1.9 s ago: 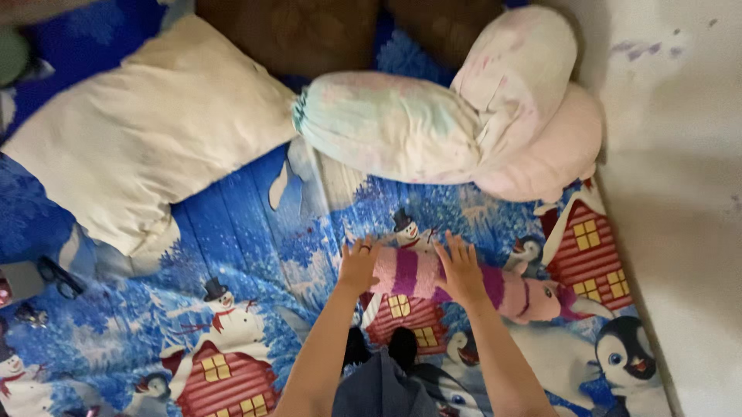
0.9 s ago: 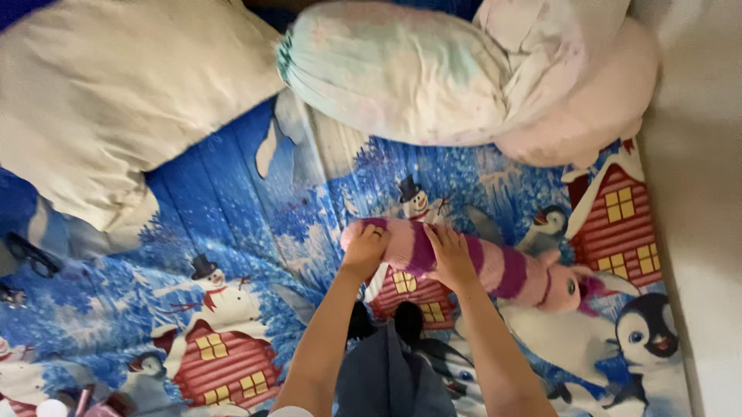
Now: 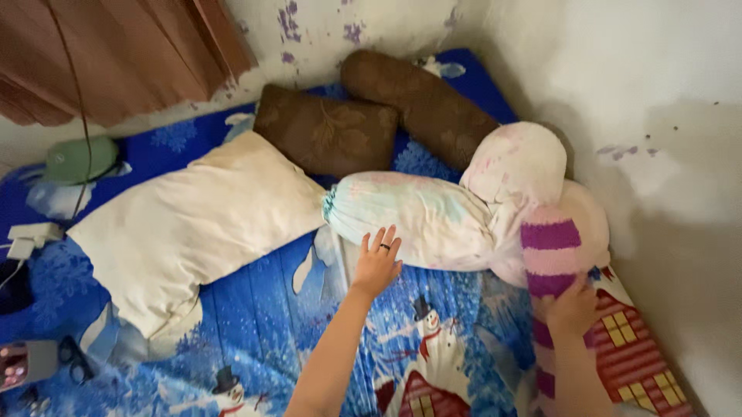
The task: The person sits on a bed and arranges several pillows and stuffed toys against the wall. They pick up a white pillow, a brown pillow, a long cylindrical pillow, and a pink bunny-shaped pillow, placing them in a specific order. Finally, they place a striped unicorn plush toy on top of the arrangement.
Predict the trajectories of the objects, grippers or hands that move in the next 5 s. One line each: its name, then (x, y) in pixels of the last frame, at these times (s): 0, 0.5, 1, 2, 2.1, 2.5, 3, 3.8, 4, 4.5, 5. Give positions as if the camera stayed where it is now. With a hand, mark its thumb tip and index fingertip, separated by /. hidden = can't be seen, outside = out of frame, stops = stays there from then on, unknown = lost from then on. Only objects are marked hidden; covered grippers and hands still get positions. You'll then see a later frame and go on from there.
pink and purple striped unicorn plush: (562, 330) (492, 101) stops
white pastel-patterned bolster: (466, 222) (466, 222) (466, 222) (466, 222) (466, 222) (444, 66) (439, 76) (436, 13) outside outside outside
left hand: (400, 264)/(396, 240) (392, 190)/(380, 161) (379, 158)/(371, 125) (368, 118)/(369, 92) (367, 114)/(370, 92) (362, 113)/(366, 98) (355, 115)/(362, 108) (344, 62)/(347, 62) (348, 44)/(351, 43) (390, 24)/(393, 23) (477, 38)/(488, 33)
right hand: (547, 294)/(586, 268) (439, 192)/(445, 159) (416, 171)/(414, 139) (430, 104)/(430, 90) (434, 101)/(433, 88) (444, 94)/(443, 86) (458, 104)/(457, 103) (491, 63)/(506, 58) (505, 50)/(519, 45) (561, 47)/(578, 50) (670, 99)/(696, 110)

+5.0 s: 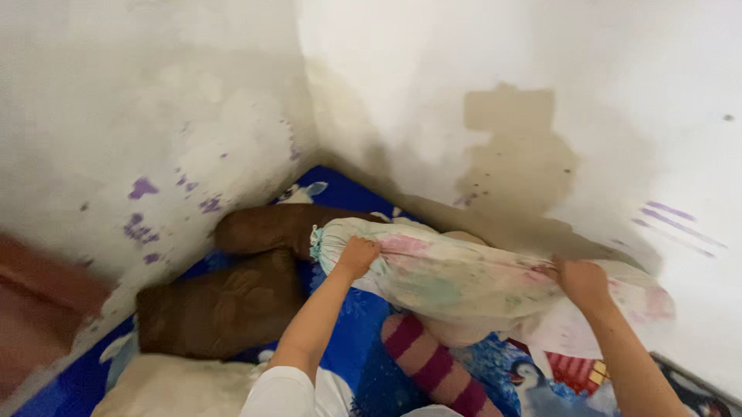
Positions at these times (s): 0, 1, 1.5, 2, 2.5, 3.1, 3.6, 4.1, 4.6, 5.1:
white pastel-patterned bolster: (487, 290) (505, 263) stops
brown floral bolster: (296, 228) (296, 228) (296, 228) (296, 228) (296, 228) (296, 228) (296, 228) (296, 228) (296, 228) (251, 223)
left hand: (370, 257)/(376, 250) (462, 240)/(470, 218) (392, 237)/(384, 210) (296, 278)/(276, 254) (233, 326)/(206, 306) (238, 332)/(217, 299) (250, 327)/(238, 292) (245, 316)/(242, 279) (255, 318)/(246, 282) (257, 306)/(252, 296)
right hand: (541, 270)/(560, 269) (652, 321)/(668, 316) (509, 262)/(516, 239) (399, 261)/(393, 238) (328, 279)/(319, 256) (299, 275)/(290, 255) (297, 270)/(287, 253) (306, 260)/(296, 233) (324, 254)/(319, 226) (326, 256)/(327, 242)

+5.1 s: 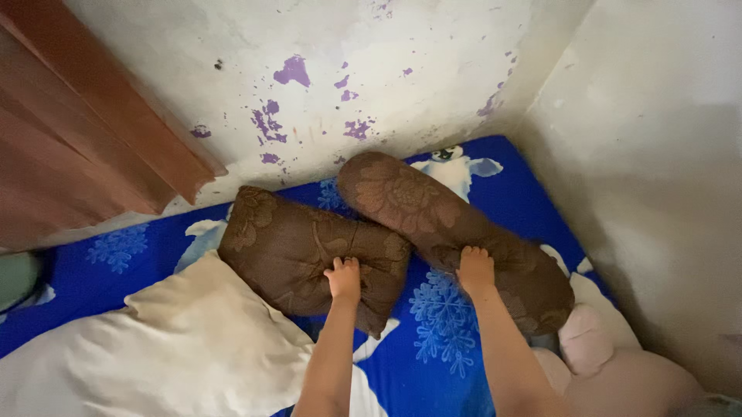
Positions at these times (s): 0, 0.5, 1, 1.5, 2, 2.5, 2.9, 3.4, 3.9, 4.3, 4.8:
brown floral rectangular pillow: (317, 258) (316, 262) (316, 291) (314, 362) (322, 409) (331, 384) (332, 329) (382, 300) (535, 312) outside outside
brown floral bolster: (458, 235) (457, 242) (457, 289) (468, 356) (500, 401) outside outside outside outside hidden hidden
left hand: (350, 278)/(351, 262) (349, 289)/(351, 282) (338, 336)/(338, 335) outside/(323, 411) outside (320, 388)/(324, 386) (348, 328)/(348, 326) (402, 293)/(402, 292) (550, 305)/(544, 303) outside outside
right hand: (459, 269)/(470, 253) (453, 285)/(461, 275) (457, 332)/(464, 322) (455, 390)/(465, 376) (477, 393)/(485, 367) (487, 342)/(497, 316) (577, 337)/(594, 315) (697, 379)/(731, 368) outside outside outside

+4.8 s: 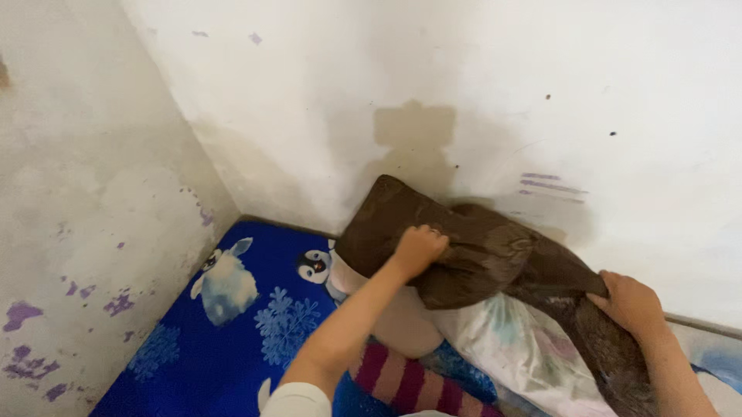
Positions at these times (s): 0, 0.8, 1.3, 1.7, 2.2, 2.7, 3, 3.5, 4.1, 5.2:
brown floral rectangular pillow: (431, 247) (424, 328) stops
brown floral bolster: (566, 295) (501, 330) (501, 330) (501, 330) (501, 330) hidden hidden hidden hidden hidden
left hand: (437, 246)/(436, 245) (419, 272)/(424, 254) (377, 267)/(378, 249) (325, 281)/(321, 262) (251, 318)/(238, 303) (176, 385)/(156, 370) outside outside outside outside
right hand: (585, 294)/(600, 283) (514, 268)/(516, 242) (465, 259)/(464, 233) (410, 263)/(405, 238) (343, 279)/(330, 256) (283, 311)/(262, 291) (239, 342)/(214, 324) (172, 413)/(138, 404) outside outside

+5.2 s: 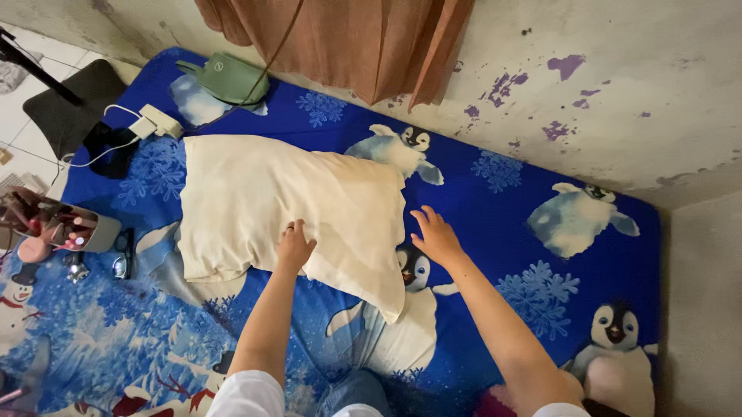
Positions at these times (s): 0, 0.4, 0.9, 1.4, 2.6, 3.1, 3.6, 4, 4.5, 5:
cream white pillow: (292, 217) (292, 217) (291, 217) (288, 213) (339, 243) (391, 261) (413, 272) (408, 272) (402, 270) (415, 274)
left hand: (314, 240)/(302, 220) (315, 262)/(311, 220) (323, 266)/(315, 225) (323, 264)/(316, 224) (343, 251)/(333, 221) (345, 257)/(338, 228) (314, 270)/(288, 247) (323, 274)/(294, 261) (335, 263)/(308, 264) (341, 244)/(324, 238)
right hand: (413, 237)/(414, 211) (397, 244)/(400, 220) (378, 266)/(393, 249) (375, 269)/(378, 266) (428, 262)/(427, 262) (489, 278)/(484, 273) (522, 293)/(518, 290) (509, 288)/(495, 292) (488, 290)/(484, 298) (496, 290)/(495, 303)

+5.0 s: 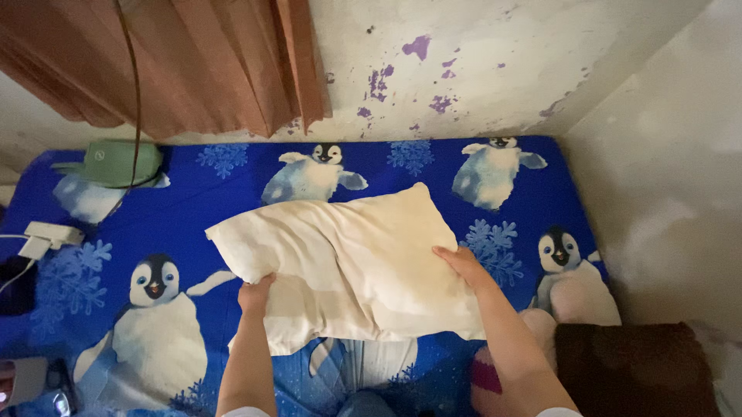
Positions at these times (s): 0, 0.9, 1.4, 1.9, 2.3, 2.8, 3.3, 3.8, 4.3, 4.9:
cream white pillow: (351, 269) (441, 267) (462, 274) (464, 277) (462, 271) (474, 255) (495, 236) (511, 204) (501, 183) (505, 181)
left hand: (275, 272)/(259, 272) (358, 220)/(353, 212) (386, 209)/(380, 204) (388, 209)/(382, 203) (384, 206)/(380, 195) (391, 201)/(384, 191) (410, 192)/(402, 184) (431, 167)/(422, 160) (415, 145)/(400, 139) (440, 149)/(431, 140)
right hand: (434, 250)/(441, 262) (558, 277)/(554, 292) (594, 304)/(590, 309) (602, 310)/(597, 311) (599, 300)/(593, 299) (612, 265)/(604, 266) (625, 238)/(618, 245) (635, 195)/(630, 199) (635, 165)/(662, 152) (620, 177)/(644, 162)

